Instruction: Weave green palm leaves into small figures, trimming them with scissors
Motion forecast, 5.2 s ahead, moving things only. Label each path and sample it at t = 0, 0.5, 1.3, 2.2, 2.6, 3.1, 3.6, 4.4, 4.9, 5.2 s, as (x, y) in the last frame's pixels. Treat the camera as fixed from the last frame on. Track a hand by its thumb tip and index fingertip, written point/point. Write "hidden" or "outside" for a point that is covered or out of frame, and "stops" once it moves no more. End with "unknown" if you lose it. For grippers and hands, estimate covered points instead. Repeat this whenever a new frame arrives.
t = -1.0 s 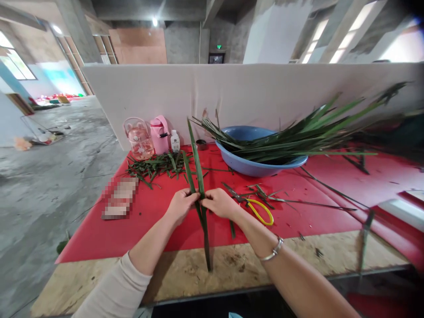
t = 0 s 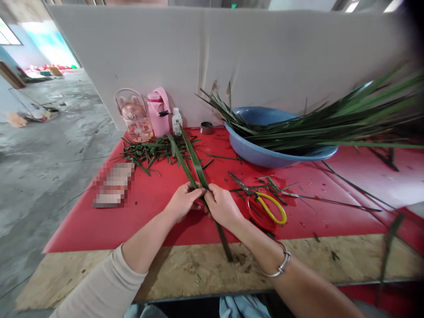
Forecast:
split green palm leaf: (202, 187) (206, 210) (214, 234) (235, 262) (269, 202) (200, 170) (203, 179) (199, 187) (198, 181) (188, 177)
left hand: (204, 191)/(204, 189) (204, 197)/(204, 194) (193, 185)/(192, 184) (174, 172)/(179, 175) (157, 161)/(173, 161) (204, 185)/(202, 180) (204, 187)/(205, 181) (196, 179)/(195, 181) (205, 188)/(198, 190) (194, 182)/(192, 185)
right hand: (207, 191)/(205, 199) (214, 212)/(215, 220) (243, 277)/(249, 293) outside (277, 245)/(263, 231) (202, 176)/(201, 180) (205, 181)/(207, 184) (201, 180)/(205, 189) (204, 177)/(211, 158) (194, 169)/(195, 147)

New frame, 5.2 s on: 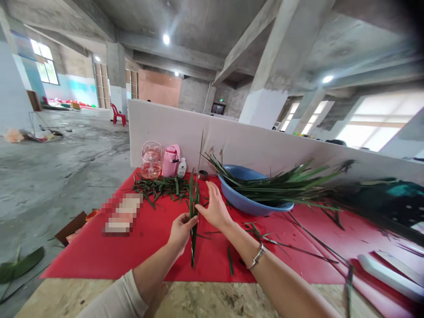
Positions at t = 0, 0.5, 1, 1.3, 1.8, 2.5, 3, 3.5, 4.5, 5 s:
split green palm leaf: (194, 212) (197, 214) (200, 219) (196, 209) (195, 210) (196, 211) (196, 212) (204, 222) (208, 224) (198, 214)
scissors with red and yellow handles: (244, 243) (244, 243) (244, 243) (244, 243) (244, 243) (244, 243) (244, 243) (243, 242) (227, 247) (232, 273)
left hand: (199, 216)/(195, 219) (203, 223)/(201, 219) (204, 224)/(201, 222) (201, 222)/(200, 220) (200, 220)/(200, 218) (201, 222)/(200, 220) (201, 222)/(198, 219) (209, 226)/(205, 224) (215, 238)/(213, 237) (208, 225)/(202, 230)
right hand: (199, 206)/(201, 190) (201, 212)/(202, 209) (204, 204)/(198, 198) (204, 203)/(207, 204) (203, 216)/(199, 212) (206, 219)/(206, 222) (215, 218)/(208, 223) (241, 246)/(240, 239) (214, 249)/(222, 236) (225, 270)/(223, 257)

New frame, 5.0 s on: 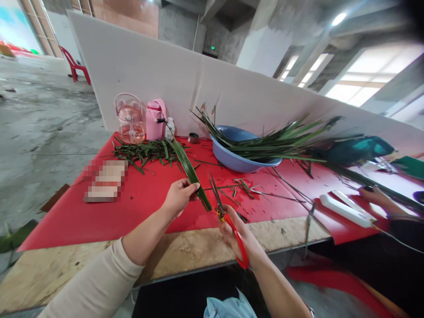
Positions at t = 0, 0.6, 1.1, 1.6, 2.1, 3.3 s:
scissors with red and yellow handles: (225, 221) (224, 225) (224, 205) (227, 191) (231, 191) (231, 191)
left hand: (202, 183)/(195, 189) (201, 182)/(198, 186) (208, 189)/(205, 191) (195, 188)/(194, 185) (193, 190)/(192, 193) (193, 196)/(193, 193)
right hand: (220, 220)/(217, 209) (213, 219)/(211, 212) (209, 204)/(211, 198) (227, 194)/(228, 185) (198, 192)/(196, 195) (197, 197)/(197, 200)

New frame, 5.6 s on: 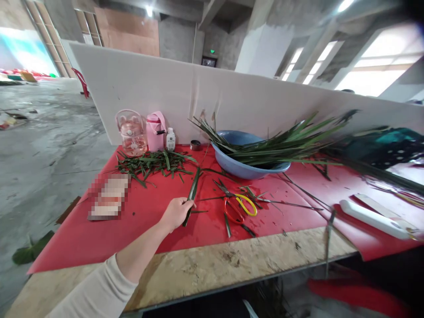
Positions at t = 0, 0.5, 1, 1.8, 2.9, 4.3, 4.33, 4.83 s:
split green palm leaf: (193, 192) (186, 186) (195, 194) (202, 195) (204, 190) (199, 197) stops
left hand: (194, 200)/(195, 208) (189, 193)/(195, 195) (203, 204)/(198, 205) (200, 177)/(196, 177) (205, 207)/(204, 208) (197, 211)/(199, 211) (197, 211)/(199, 211) (195, 213)/(195, 215)

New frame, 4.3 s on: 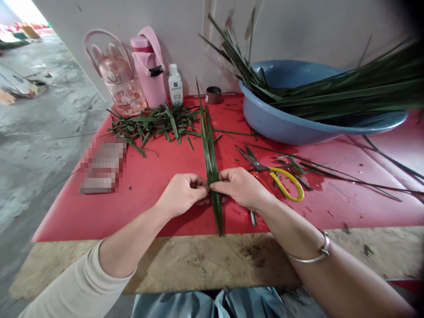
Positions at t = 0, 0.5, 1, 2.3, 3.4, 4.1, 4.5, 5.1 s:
split green palm leaf: (212, 172) (210, 175) (210, 174) (214, 172) (215, 175) (205, 174) (200, 170) (185, 154)
left hand: (208, 191)/(211, 192) (205, 192)/(205, 196) (209, 183)/(205, 187) unknown
right hand: (211, 186)/(215, 191) (213, 190)/(211, 193) (211, 186)/(204, 185) (209, 164)/(207, 163) (207, 180)/(210, 182) (224, 123)/(212, 126) (223, 145)/(226, 145) (188, 171)/(193, 169)

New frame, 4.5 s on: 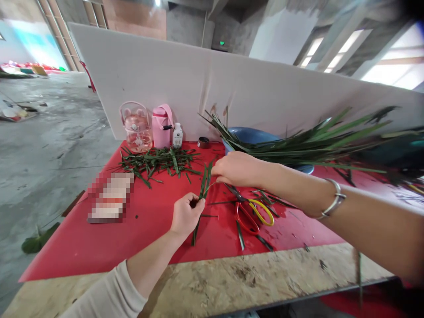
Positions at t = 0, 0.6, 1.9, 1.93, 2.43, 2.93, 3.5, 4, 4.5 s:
split green palm leaf: (201, 199) (191, 186) (201, 190) (200, 190) (198, 189) (196, 189) (202, 183) (201, 196) (204, 188)
left hand: (204, 199)/(200, 207) (196, 191)/(194, 195) (201, 195)/(200, 194) (202, 195)/(201, 195) (204, 195)/(203, 199) (200, 193)/(200, 194) (204, 195)/(202, 192) unknown
right hand: (218, 181)/(220, 181) (195, 200)/(197, 198) (202, 196)/(205, 199) (202, 196)/(205, 199) (206, 200)/(202, 199) (204, 202)/(198, 196) (205, 202)/(205, 200) stops

